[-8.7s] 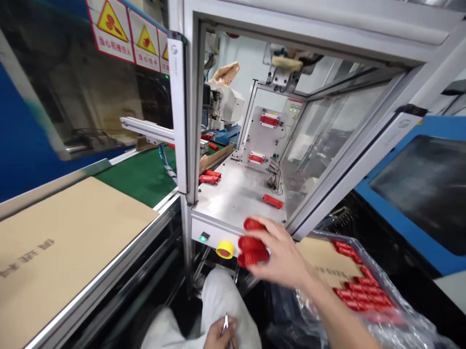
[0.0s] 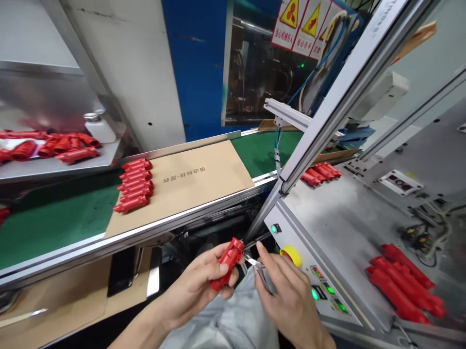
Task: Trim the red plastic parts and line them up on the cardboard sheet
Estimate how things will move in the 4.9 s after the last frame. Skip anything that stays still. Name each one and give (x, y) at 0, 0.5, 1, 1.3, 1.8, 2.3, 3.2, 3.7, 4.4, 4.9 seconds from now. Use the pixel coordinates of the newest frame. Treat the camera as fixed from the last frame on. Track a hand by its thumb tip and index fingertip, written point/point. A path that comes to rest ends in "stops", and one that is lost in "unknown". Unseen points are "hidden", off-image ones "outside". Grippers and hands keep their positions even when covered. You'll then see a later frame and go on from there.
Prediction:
red plastic part: (226, 264) (204, 234) (206, 249) (206, 253) (205, 256) hidden hidden hidden (203, 267) (206, 266)
small metal cutting pliers: (258, 269) (243, 250) (237, 250) (235, 248) (234, 248) (232, 255) (236, 260) (235, 260) (235, 260) (243, 258)
left hand: (232, 263)/(243, 255) (208, 242)/(205, 218) (213, 249)/(198, 266) (209, 252)/(199, 273) (207, 250)/(195, 276) unknown
right hand: (262, 268)/(257, 242) (246, 254)/(244, 226) (240, 253)/(237, 227) (240, 253)/(236, 225) (238, 252)/(233, 224) (233, 258)/(230, 227) (236, 262)/(234, 231) (236, 263)/(233, 232) (237, 258)/(231, 237) (245, 258)/(242, 231)

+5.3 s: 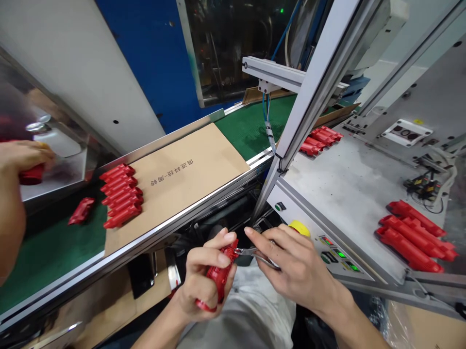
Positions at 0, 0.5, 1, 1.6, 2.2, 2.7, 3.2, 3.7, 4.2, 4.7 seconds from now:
red plastic part: (218, 274) (220, 275) (222, 273) (220, 256) (240, 258) (238, 263) (240, 260) (244, 270) stops
small metal cutting pliers: (256, 255) (255, 254) (256, 253) (294, 243) (264, 254) (263, 255) (266, 254) (266, 263) (280, 262) (283, 265)
left hand: (222, 266)/(209, 300) (223, 266)/(212, 303) (224, 265)/(214, 300) (231, 254)/(222, 252) (244, 268)/(254, 232) (244, 260)/(255, 234) (245, 262)/(255, 232) (245, 275)/(263, 241) (244, 279)/(261, 244) (242, 283)/(264, 246)
right hand: (259, 254)/(247, 230) (262, 251)/(247, 231) (259, 252)/(247, 233) (276, 246)/(268, 228) (251, 260)/(244, 252) (241, 256)/(241, 260) (260, 255)/(248, 236) (267, 255)/(254, 231) (274, 252)/(263, 238) (280, 257)/(266, 239)

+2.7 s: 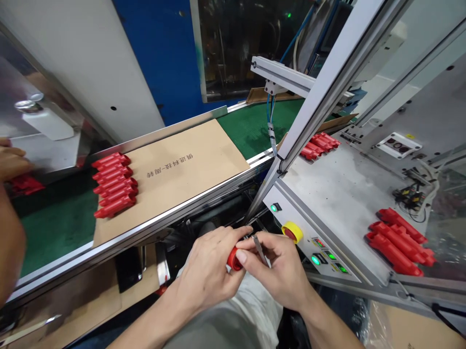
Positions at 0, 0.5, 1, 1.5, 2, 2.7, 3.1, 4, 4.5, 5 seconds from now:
red plastic part: (235, 259) (237, 256) (242, 266) (241, 268) (240, 267) (242, 269) (242, 267) (241, 264) (243, 267) (244, 266)
small metal cutting pliers: (261, 252) (264, 251) (264, 259) (278, 259) (280, 263) (266, 262) (263, 260) stops
left hand: (240, 257)/(253, 231) (242, 258)/(254, 230) (242, 271)/(261, 239) (240, 275)/(259, 241) (237, 279)/(261, 244) (240, 274)/(259, 244) (239, 267)/(253, 240) (241, 266)/(255, 235) (246, 267)/(256, 237) (248, 266)/(260, 234)
right hand: (240, 252)/(239, 255) (258, 252)/(248, 233) (264, 252)/(254, 228) (271, 250)/(263, 235) (277, 255)/(265, 236) (272, 256)/(262, 232) (266, 258)/(265, 232) (266, 252)/(269, 228) stops

